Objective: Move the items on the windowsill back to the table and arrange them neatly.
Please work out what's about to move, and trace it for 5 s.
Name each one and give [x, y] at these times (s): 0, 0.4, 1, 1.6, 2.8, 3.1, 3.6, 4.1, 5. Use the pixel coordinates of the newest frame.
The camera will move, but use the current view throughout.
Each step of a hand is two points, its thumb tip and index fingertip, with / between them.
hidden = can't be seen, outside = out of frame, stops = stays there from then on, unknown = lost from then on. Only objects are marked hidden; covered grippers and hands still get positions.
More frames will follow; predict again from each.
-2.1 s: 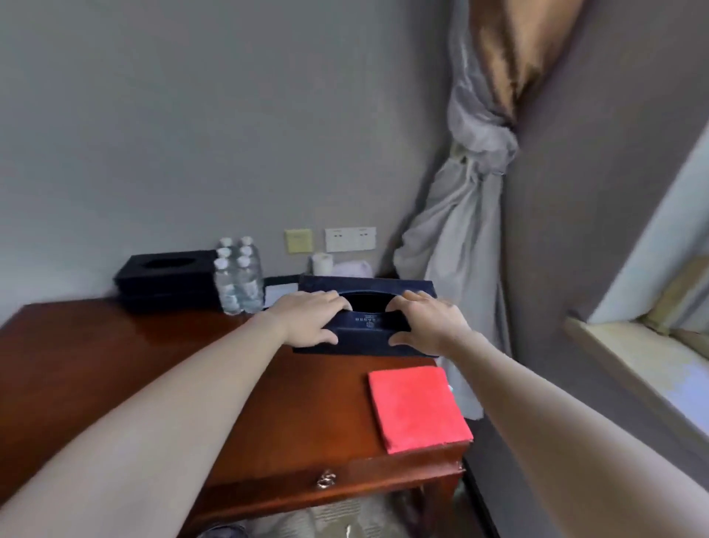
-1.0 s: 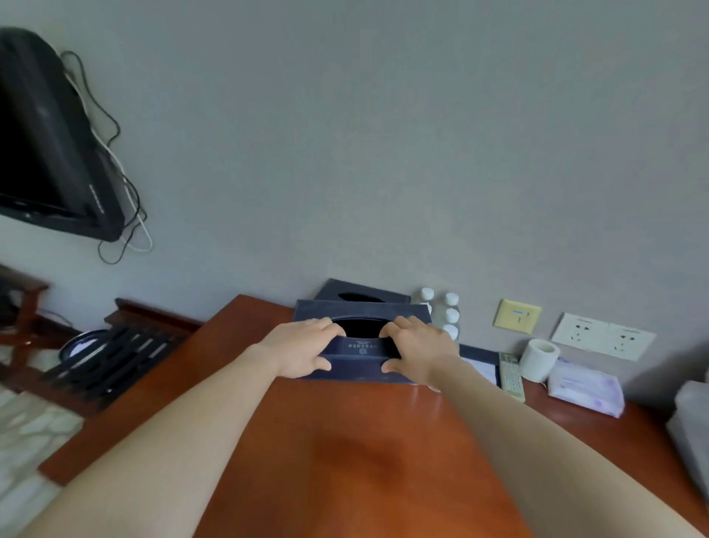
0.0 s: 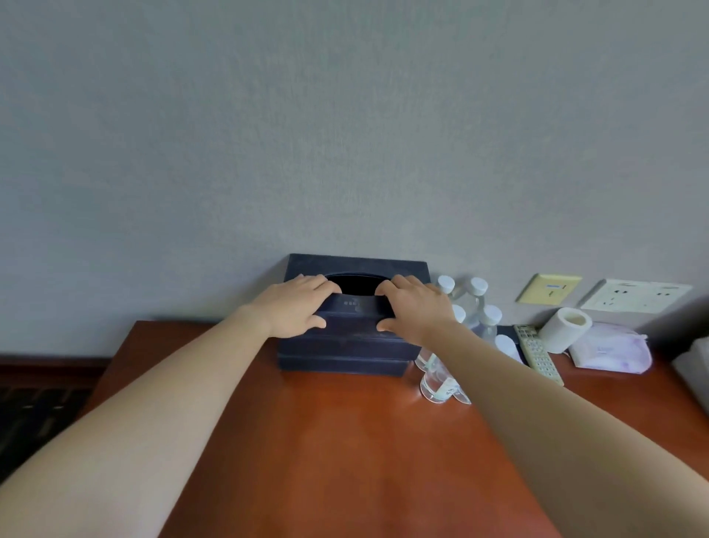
dark navy tissue box: [357, 297] [391, 324] stops
left hand: [327, 317]/[341, 285] [336, 344]/[341, 272] [647, 478]/[622, 363] outside unknown
right hand: [377, 319]/[378, 285] [412, 334]/[410, 275] outside outside unknown

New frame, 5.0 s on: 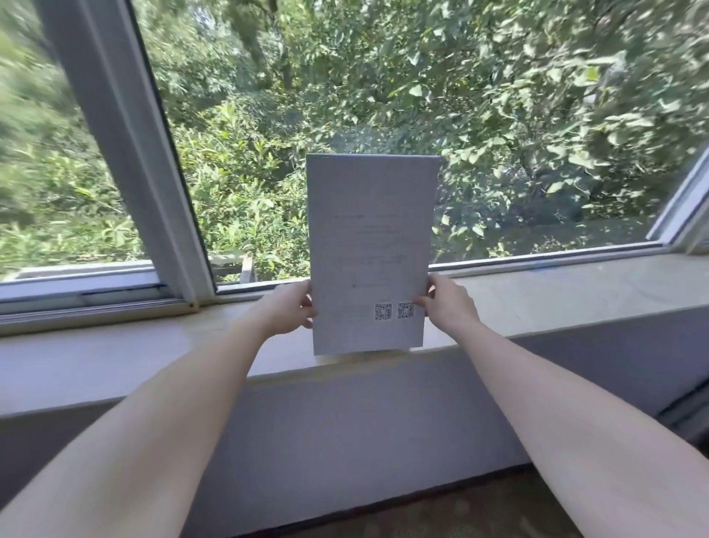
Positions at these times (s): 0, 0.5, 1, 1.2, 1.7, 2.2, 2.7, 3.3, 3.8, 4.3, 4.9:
white standing sign with QR codes: [370, 255] [135, 280] outside outside hidden hidden hidden hidden hidden hidden hidden
left hand: [311, 308]/[325, 302] [66, 370]/[89, 354] outside unknown
right hand: [416, 298]/[422, 294] [225, 323]/[226, 315] outside outside unknown

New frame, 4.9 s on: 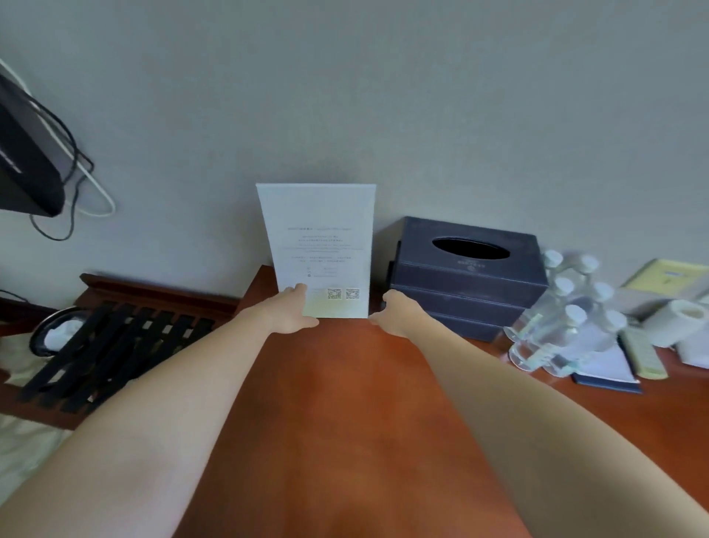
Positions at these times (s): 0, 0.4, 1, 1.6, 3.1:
left hand: [316, 324]/[305, 294] [445, 351]/[431, 302] outside outside unknown
right hand: [375, 317]/[385, 302] [504, 354]/[513, 325] outside outside unknown

